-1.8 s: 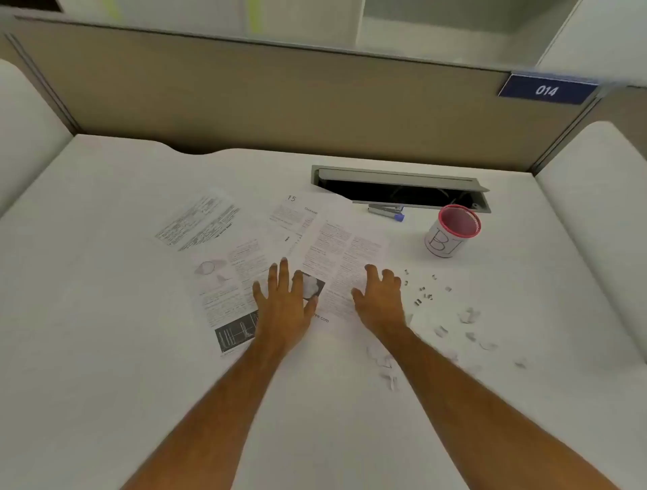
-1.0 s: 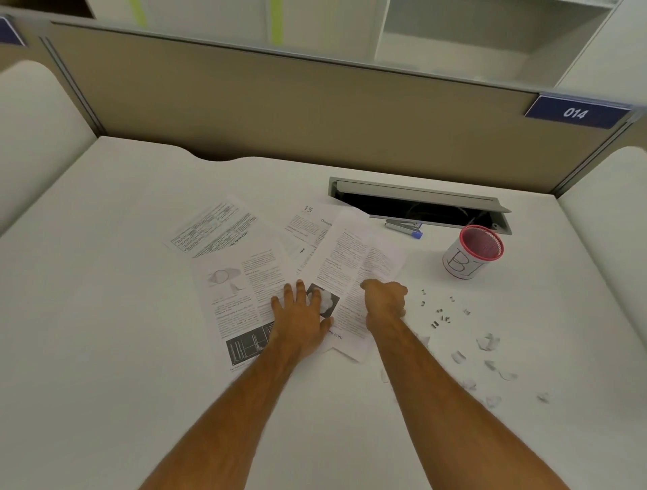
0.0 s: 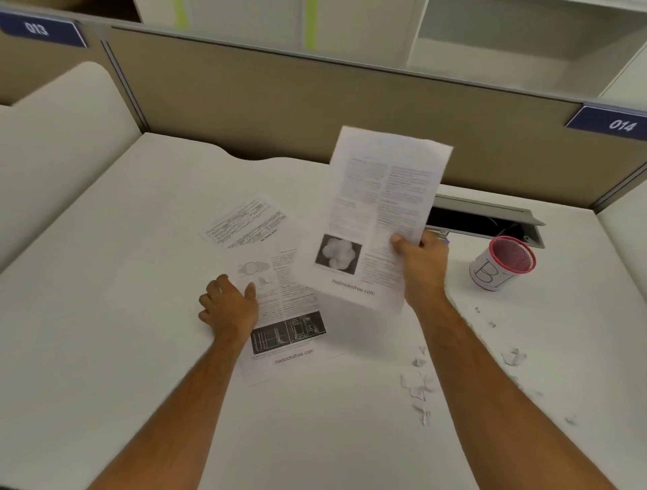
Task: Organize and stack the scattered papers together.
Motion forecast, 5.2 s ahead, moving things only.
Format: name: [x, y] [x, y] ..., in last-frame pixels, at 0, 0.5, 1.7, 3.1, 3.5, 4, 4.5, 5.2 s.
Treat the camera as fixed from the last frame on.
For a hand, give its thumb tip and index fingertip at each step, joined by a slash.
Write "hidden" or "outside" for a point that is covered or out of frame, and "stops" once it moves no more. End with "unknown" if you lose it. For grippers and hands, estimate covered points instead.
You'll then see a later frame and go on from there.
printed sheet with flower-like photo: [372, 220] [290, 299] [280, 289] [297, 298] [297, 298] [293, 304] hidden hidden
printed sheet with dark diagram: [278, 303] [248, 363] hidden [250, 373] hidden hidden hidden hidden
printed sheet headed 15: [345, 236] [345, 236] [345, 236] [358, 269] [355, 272] [353, 217] [299, 304] [325, 260]
left hand: [249, 285]/[225, 281] [259, 292]/[223, 276] [254, 286]/[242, 277] [267, 297]/[268, 290] [267, 299]/[267, 291] [261, 299]/[262, 285] [276, 300]/[264, 284] [283, 262]/[285, 259]
right hand: [394, 236]/[396, 228] [314, 292]/[313, 287] [316, 283]/[319, 275] [358, 294]/[380, 280] [386, 282]/[380, 284] [397, 244]/[395, 242] [338, 312]/[337, 307] [368, 274]/[368, 268]

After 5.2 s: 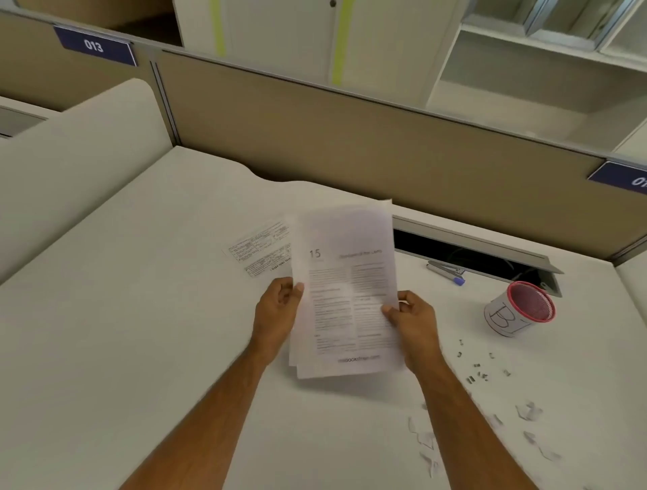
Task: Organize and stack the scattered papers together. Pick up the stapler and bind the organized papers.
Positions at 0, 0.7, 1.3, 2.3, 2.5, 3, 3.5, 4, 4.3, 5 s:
printed sheet headed 15: [346, 290] [374, 286] [343, 321] [353, 309] [371, 286] [404, 281] [397, 284] [391, 291] [379, 301] [405, 259]
printed form sheet: [262, 250] [308, 283] [299, 287] hidden hidden hidden hidden hidden hidden hidden
left hand: [300, 286]/[303, 283] [316, 350]/[325, 324] [310, 339]/[301, 307] [327, 311]/[295, 285] [330, 278]/[330, 262] [357, 276]/[358, 260] [347, 282]/[351, 269] [334, 309]/[332, 281] [326, 314]/[324, 287] [349, 252]/[351, 251]
right hand: [385, 308]/[385, 302] [412, 304]/[414, 297] [377, 325]/[377, 321] [377, 313]/[381, 295] [398, 303]/[402, 280] [425, 301]/[435, 276] [430, 300]/[426, 283] [401, 266]/[399, 261] [383, 288]/[388, 271] [431, 278]/[438, 255]

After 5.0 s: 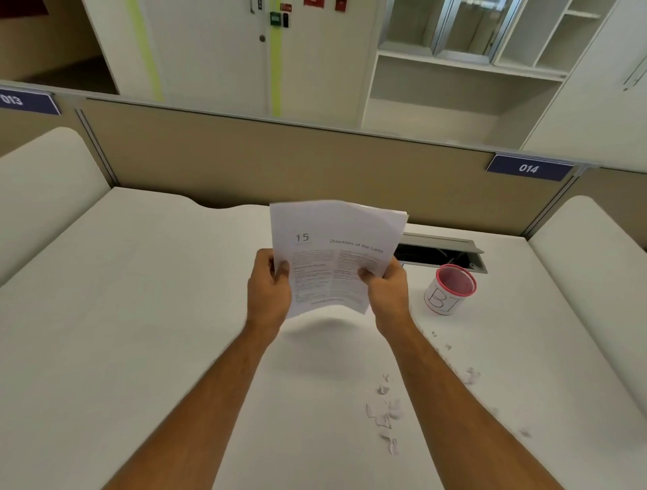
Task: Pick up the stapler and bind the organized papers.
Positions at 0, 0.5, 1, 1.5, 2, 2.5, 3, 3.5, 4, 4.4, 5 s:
printed sheet headed 15: [332, 259] [334, 278] [324, 314] [324, 318] [321, 305] [330, 299] [322, 304] [322, 323] [324, 344] [329, 352] [333, 352]
small silver and blue stapler: [391, 268] [391, 268] [391, 268] [391, 268] [383, 265] [377, 270] [400, 260] [353, 213] [339, 235] [348, 232] [355, 227]
left hand: [285, 261]/[286, 259] [291, 290]/[297, 288] [288, 267]/[291, 274] [295, 272]/[295, 280] [288, 262]/[292, 263] [295, 257]/[300, 258] [297, 264]/[301, 268] [310, 273]/[305, 283] [312, 289]/[306, 300] [317, 294]/[312, 301] [325, 293]/[320, 297]
right hand: [361, 273]/[363, 252] [361, 290]/[364, 272] [350, 318]/[350, 301] [353, 296]/[355, 293] [387, 274]/[387, 264] [376, 276]/[376, 263] [406, 241]/[399, 251] [362, 197]/[363, 199] [342, 220]/[342, 225] [346, 224]/[343, 235] [351, 211]/[346, 229]

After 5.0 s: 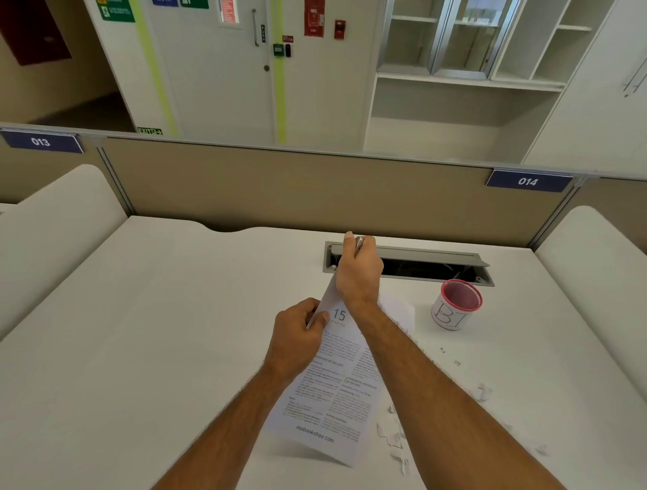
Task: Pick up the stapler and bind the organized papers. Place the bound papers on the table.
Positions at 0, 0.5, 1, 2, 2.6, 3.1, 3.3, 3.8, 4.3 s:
printed sheet headed 15: [340, 371] [334, 366] [318, 338] [334, 281] [342, 278] [339, 260] [341, 259] hidden hidden
printed form sheet: hidden hidden hidden hidden hidden hidden hidden [311, 227] [309, 249]
small silver and blue stapler: [357, 249] [361, 248] [376, 251] [395, 278] [398, 284] [401, 288] stops
left hand: [330, 313]/[326, 318] [326, 309]/[323, 314] [305, 291]/[300, 298] [305, 251]/[303, 263] [313, 248]/[310, 260] [320, 230]/[329, 236] [334, 228]/[336, 236] [351, 267]/[340, 239] [351, 298]/[341, 259]
right hand: [352, 233]/[348, 251] [357, 233]/[351, 251] [401, 229]/[387, 239] [398, 284]/[394, 280] [393, 284]/[389, 288] [388, 221]/[382, 223] [337, 201]/[337, 213] [353, 222]/[346, 219] [362, 222]/[356, 223]

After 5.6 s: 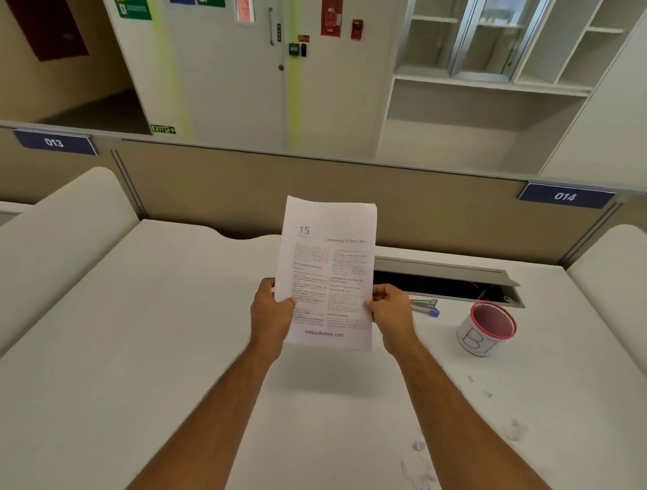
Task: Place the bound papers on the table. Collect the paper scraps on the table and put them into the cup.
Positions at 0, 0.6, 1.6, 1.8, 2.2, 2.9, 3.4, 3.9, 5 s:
printed sheet headed 15: [330, 275] [304, 297] [309, 282] stops
bunch of white paper scraps: [421, 467] [421, 467] [421, 467] [421, 467] [421, 467] [421, 467] [421, 467] [456, 463] [450, 461]
left hand: [295, 295]/[289, 282] [270, 306]/[266, 293] [276, 289]/[271, 278] [275, 290]/[267, 282] [283, 299]/[275, 283] [373, 379]/[368, 361] [416, 447]/[417, 422] [405, 434]/[404, 417] [418, 414]/[423, 407]
right hand: [366, 303]/[365, 296] [341, 314]/[338, 314] [342, 290]/[339, 291] [342, 291]/[340, 291] [346, 302]/[347, 294] [411, 381]/[408, 371] [534, 466]/[509, 438] outside/[597, 477] [527, 446]/[508, 427]

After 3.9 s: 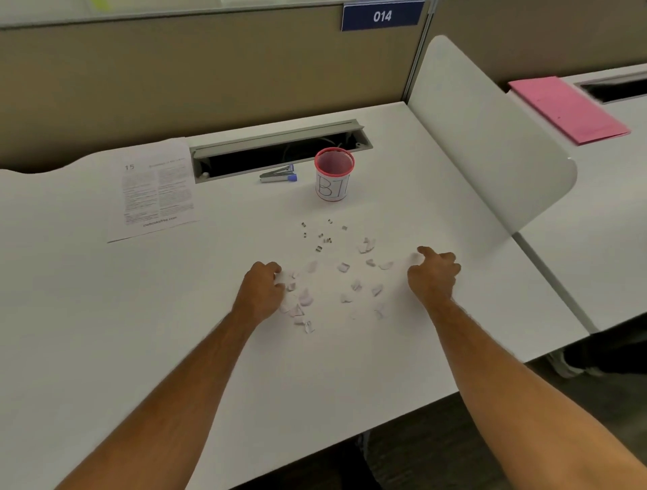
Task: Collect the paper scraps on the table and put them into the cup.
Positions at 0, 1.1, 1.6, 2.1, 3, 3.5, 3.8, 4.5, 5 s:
bunch of white paper scraps: [334, 288] [327, 289] [325, 287] [332, 285] [329, 275] [327, 272] [326, 272] [317, 269] [336, 233]
left hand: [279, 282]/[277, 271] [282, 262]/[287, 255] [281, 292]/[282, 304] [302, 285]/[307, 292] [309, 266]/[314, 274] [310, 264]/[316, 248] [318, 265]/[324, 254] [281, 258]/[299, 248] [277, 240]/[293, 233]
right hand: [424, 273]/[421, 250] [370, 249]/[357, 242] [363, 273]/[346, 264] [370, 289]/[379, 269] [351, 284]/[353, 253] [334, 290]/[345, 255] [315, 292]/[333, 242] [331, 258]/[327, 260] [347, 226]/[344, 225]

